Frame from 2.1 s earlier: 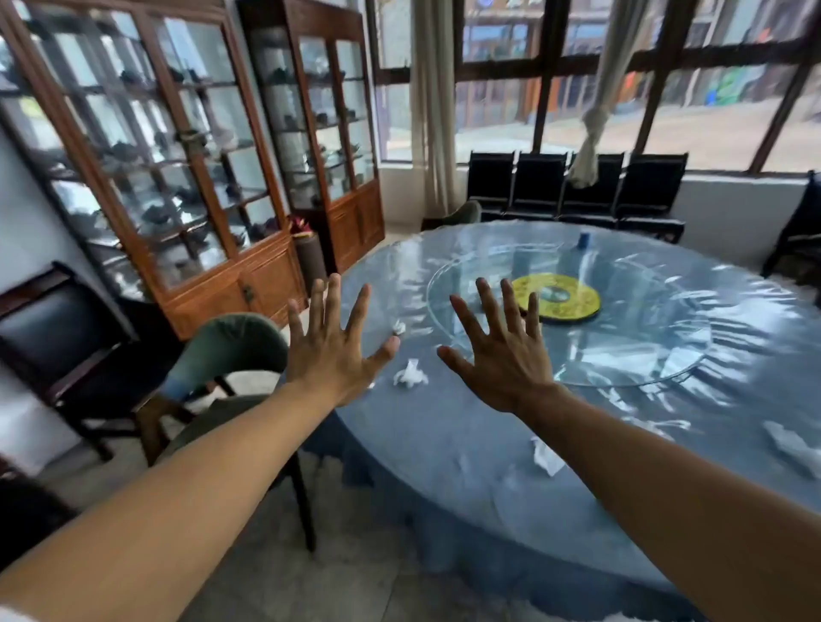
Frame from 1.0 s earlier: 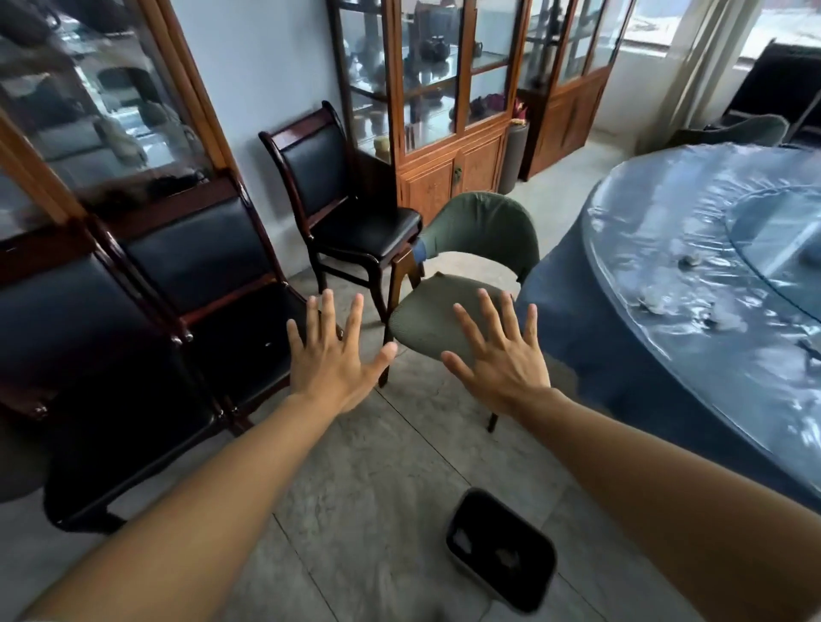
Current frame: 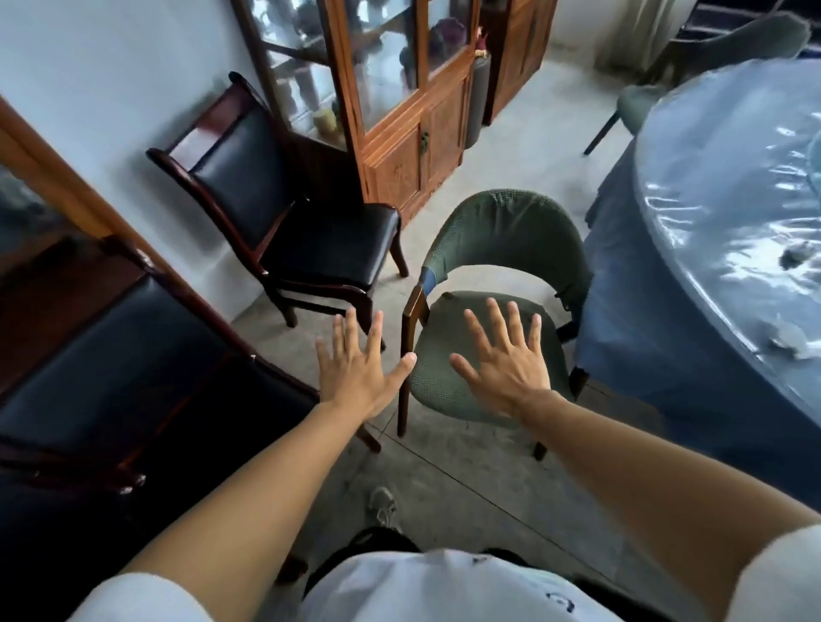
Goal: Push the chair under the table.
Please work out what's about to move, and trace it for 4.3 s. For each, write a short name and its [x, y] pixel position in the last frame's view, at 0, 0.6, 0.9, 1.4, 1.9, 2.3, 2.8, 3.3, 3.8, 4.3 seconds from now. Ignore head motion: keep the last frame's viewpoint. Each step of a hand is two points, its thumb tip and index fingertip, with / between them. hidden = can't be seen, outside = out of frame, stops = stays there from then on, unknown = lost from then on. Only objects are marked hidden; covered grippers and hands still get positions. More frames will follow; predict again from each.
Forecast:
green fabric-covered armchair: [494, 308] [494, 308] [494, 308] [493, 299] [500, 304] [511, 323] [534, 334] [539, 327] stops
left hand: [408, 348]/[371, 307] [402, 292]/[378, 271] [417, 264]/[397, 259] [410, 294]/[414, 296] [413, 299]/[422, 299] [428, 345]/[436, 344] [467, 387]/[467, 391] [461, 296]/[442, 293] [516, 216]/[515, 210] [533, 232]/[549, 226]
right hand: [451, 350]/[469, 307] [435, 294]/[458, 269] [426, 289]/[447, 275] [396, 306]/[423, 293] [399, 310]/[424, 293] [426, 357]/[438, 327] [474, 404]/[479, 378] [473, 318]/[497, 312] [499, 241]/[525, 256] [507, 233]/[529, 255]

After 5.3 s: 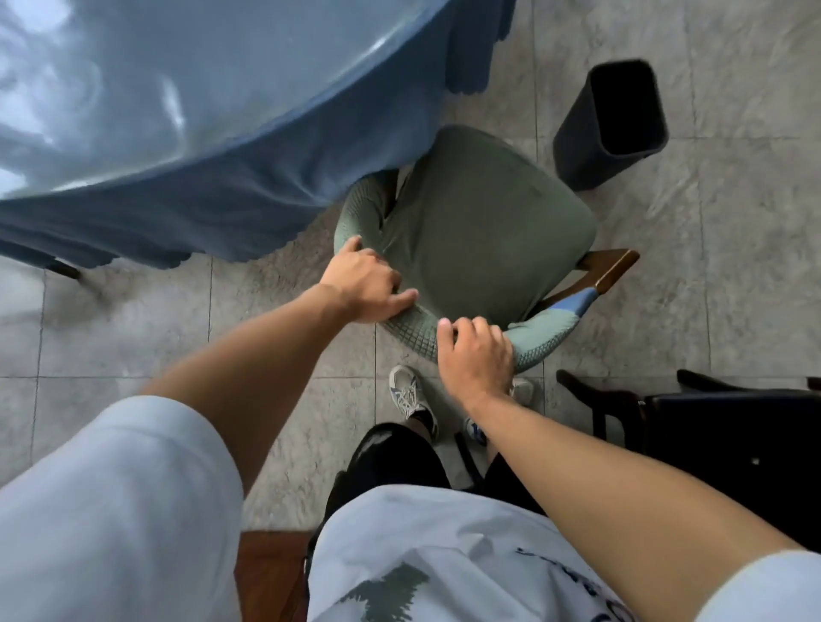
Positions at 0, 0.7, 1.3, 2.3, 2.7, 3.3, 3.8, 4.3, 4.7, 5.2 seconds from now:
green fabric-covered armchair: [475, 250] [483, 248] [477, 242] [481, 259] [480, 244] [446, 207] [434, 186] [428, 155] [426, 158] [449, 159]
left hand: [416, 287]/[382, 296] [429, 286]/[382, 308] [437, 289]/[392, 309] [576, 294]/[548, 330] [548, 283]/[504, 277] [495, 235]/[451, 221] [477, 193]/[428, 159] [459, 140]/[408, 117] [459, 140]/[412, 138] [480, 147]/[441, 146]
right hand: [448, 319]/[455, 338] [470, 327]/[466, 344] [494, 315]/[491, 330] [593, 249]/[587, 255] [566, 260]/[557, 251] [519, 208]/[507, 198] [490, 171]/[468, 129] [464, 120]/[443, 87] [494, 169]/[468, 153] [517, 181]/[508, 168]

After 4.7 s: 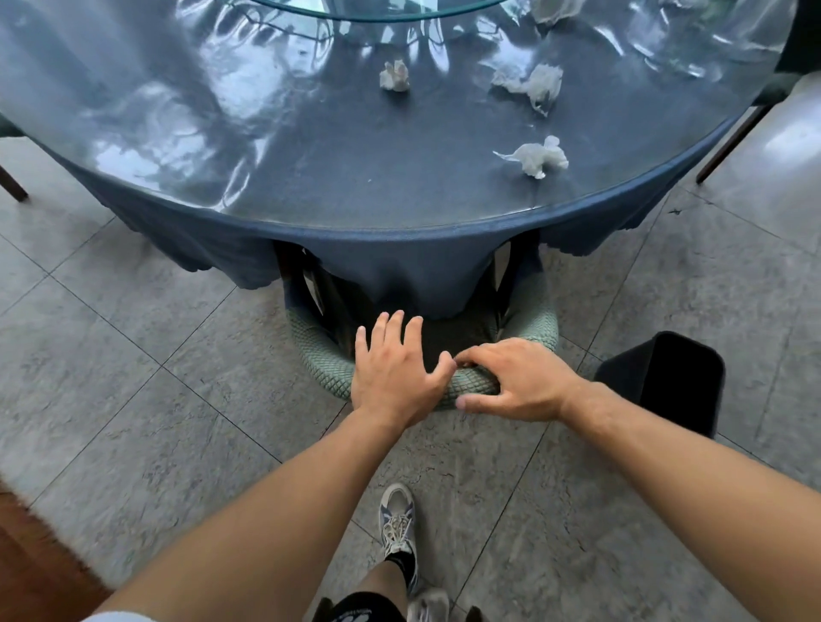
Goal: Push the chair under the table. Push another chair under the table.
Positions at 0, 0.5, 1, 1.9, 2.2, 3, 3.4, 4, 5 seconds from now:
green fabric-covered armchair: [423, 336] [448, 355] [522, 388] [513, 313] [507, 284] [527, 253] [534, 243] [461, 303] [461, 303]
left hand: [444, 352]/[414, 316] [460, 371]/[432, 341] [530, 405]/[485, 359] [499, 314]/[469, 266] [486, 273]/[458, 224] [509, 218]/[476, 181] [514, 207]/[478, 175] [521, 212]/[475, 184] [71, 309]/outside
right hand: [458, 402]/[457, 362] [485, 422]/[488, 400] [566, 468]/[539, 417] [539, 321]/[539, 274] [528, 277]/[528, 235] [542, 216]/[541, 176] [546, 203]/[544, 163] [542, 201]/[543, 169] [115, 253]/[72, 189]

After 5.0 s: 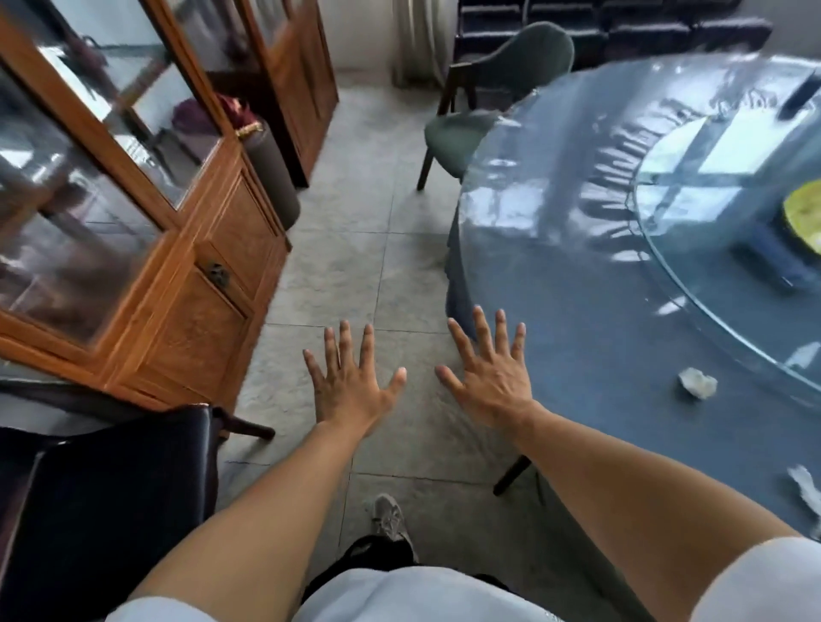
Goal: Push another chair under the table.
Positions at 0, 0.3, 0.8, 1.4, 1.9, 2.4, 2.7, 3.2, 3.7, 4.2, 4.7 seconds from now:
left hand: [397, 361]/[360, 319] [336, 280]/[302, 248] [336, 176]/[312, 157] [352, 95]/[332, 83] [339, 40]/[326, 32] outside outside outside outside outside outside
right hand: [436, 359]/[452, 313] [384, 277]/[407, 245] [375, 178]/[391, 159] [377, 91]/[389, 79] [359, 34]/[373, 28] outside outside outside outside outside [569, 5]/[569, 12]

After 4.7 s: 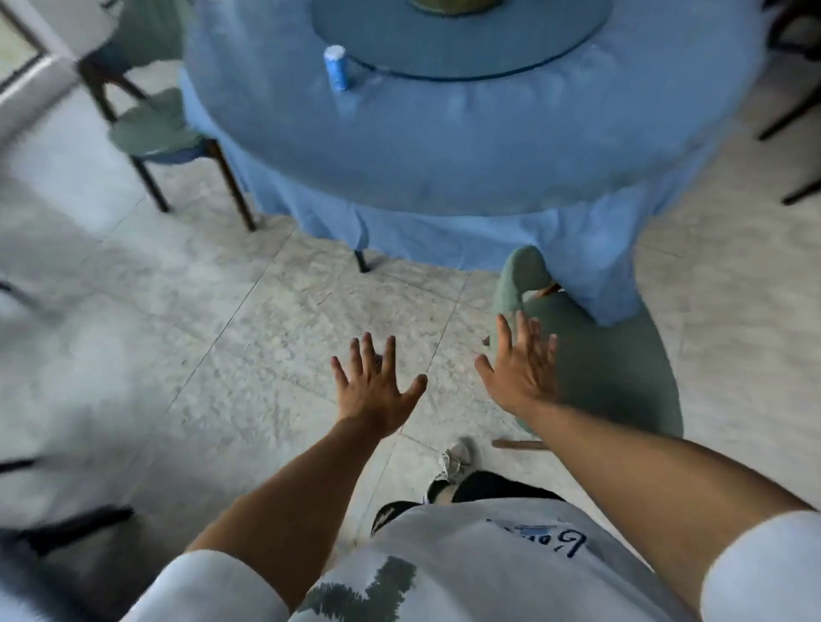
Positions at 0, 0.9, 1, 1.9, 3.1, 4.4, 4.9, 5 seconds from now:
green fabric-covered armchair: [584, 365] [584, 365] [584, 365] [564, 367] [619, 413] [723, 461] [703, 426] [703, 421]
left hand: [422, 373]/[386, 333] [536, 289]/[551, 259] [534, 296]/[556, 272] [523, 325]/[496, 318] [596, 429]/[574, 427] outside/[777, 583] outside/[762, 482] outside/[767, 463]
right hand: [479, 355]/[503, 316] [544, 317]/[575, 329] [537, 314]/[563, 332] [528, 365]/[517, 380] [657, 482]/[657, 499] outside outside outside

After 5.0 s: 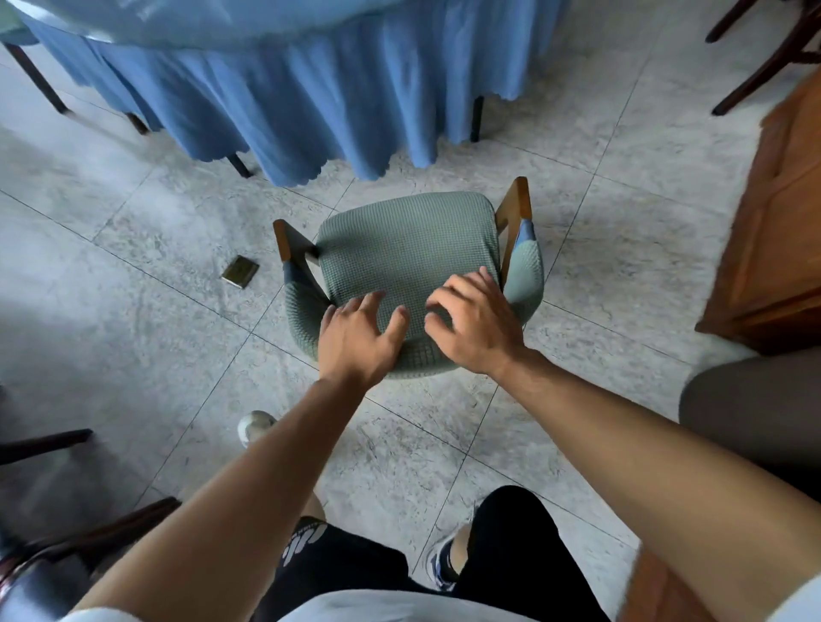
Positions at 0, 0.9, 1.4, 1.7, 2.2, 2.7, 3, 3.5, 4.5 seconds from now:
green fabric-covered armchair: [410, 280] [388, 186] [369, 132] [353, 102] [333, 69] [330, 57] [330, 52] [330, 45] [265, 33]
left hand: [402, 308]/[383, 292] [386, 218]/[362, 199] [365, 159]/[343, 142] [347, 113]/[328, 97] [320, 48]/[299, 22] [313, 18]/outside [308, 8]/outside [306, 5]/outside [229, 34]/[202, 38]
right hand: [433, 310]/[441, 310] [411, 220]/[414, 195] [389, 158]/[391, 133] [371, 114]/[372, 89] [345, 48]/[342, 20] [335, 18]/outside [335, 8]/outside [332, 3]/outside [265, 28]/[267, 6]

